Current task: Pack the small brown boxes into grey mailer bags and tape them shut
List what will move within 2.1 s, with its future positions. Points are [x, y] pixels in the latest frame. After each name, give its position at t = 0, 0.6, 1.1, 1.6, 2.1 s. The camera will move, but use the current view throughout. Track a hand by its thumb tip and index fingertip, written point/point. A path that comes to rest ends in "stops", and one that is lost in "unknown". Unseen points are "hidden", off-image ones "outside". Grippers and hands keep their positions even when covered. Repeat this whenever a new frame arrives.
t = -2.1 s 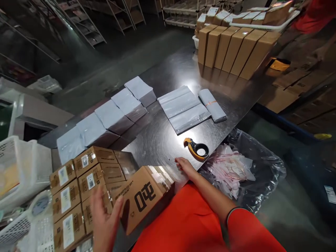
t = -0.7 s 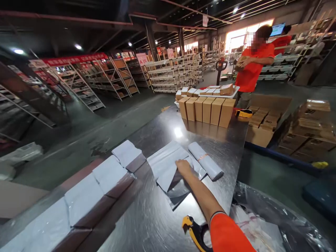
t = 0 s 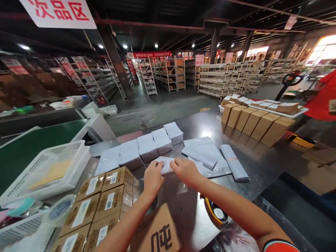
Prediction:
grey mailer bag: [167, 165] [150, 191] [154, 176] [60, 92] [141, 193]
left hand: [159, 173]/[163, 162] [136, 188]/[143, 190] [140, 182]/[146, 178] unknown
right hand: [174, 166]/[172, 167] [173, 176]/[171, 176] [164, 175]/[167, 171] [161, 155]/[157, 158] [167, 196]/[164, 199]

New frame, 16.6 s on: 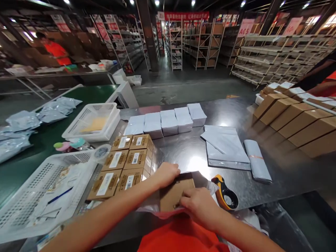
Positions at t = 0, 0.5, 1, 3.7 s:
small brown box with black print: [174, 194] [179, 188] hidden hidden
grey mailer bag: [173, 202] [175, 200] [171, 194] [179, 189]
left hand: [175, 173]/[175, 177] [177, 178]/[176, 181] [179, 176]/[179, 185] [151, 185]/[152, 189]

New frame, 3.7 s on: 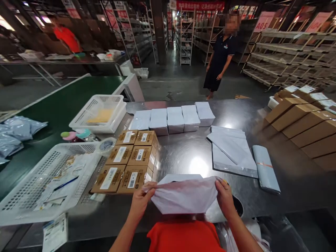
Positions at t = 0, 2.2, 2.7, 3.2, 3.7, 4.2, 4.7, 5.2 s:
small brown box with black print: hidden hidden [196, 188] [193, 188] [187, 190] hidden hidden hidden
grey mailer bag: [184, 195] [203, 183] [186, 199] [180, 201] [183, 201] [183, 197] stops
thin adhesive liner strip: hidden [160, 186] [211, 209] [264, 234] hidden hidden hidden hidden
right hand: [214, 181]/[211, 182] [155, 182]/[156, 182] unknown

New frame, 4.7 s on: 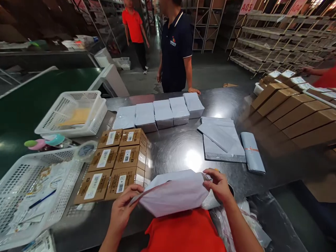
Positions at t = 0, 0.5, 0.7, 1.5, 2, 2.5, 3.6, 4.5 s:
right hand: [204, 182]/[204, 175] [215, 170]/[205, 174] [212, 178]/[205, 177] [209, 183]/[208, 184] [214, 176]/[213, 183] [221, 174]/[215, 176] [214, 178]/[212, 181] [213, 197]/[201, 177]

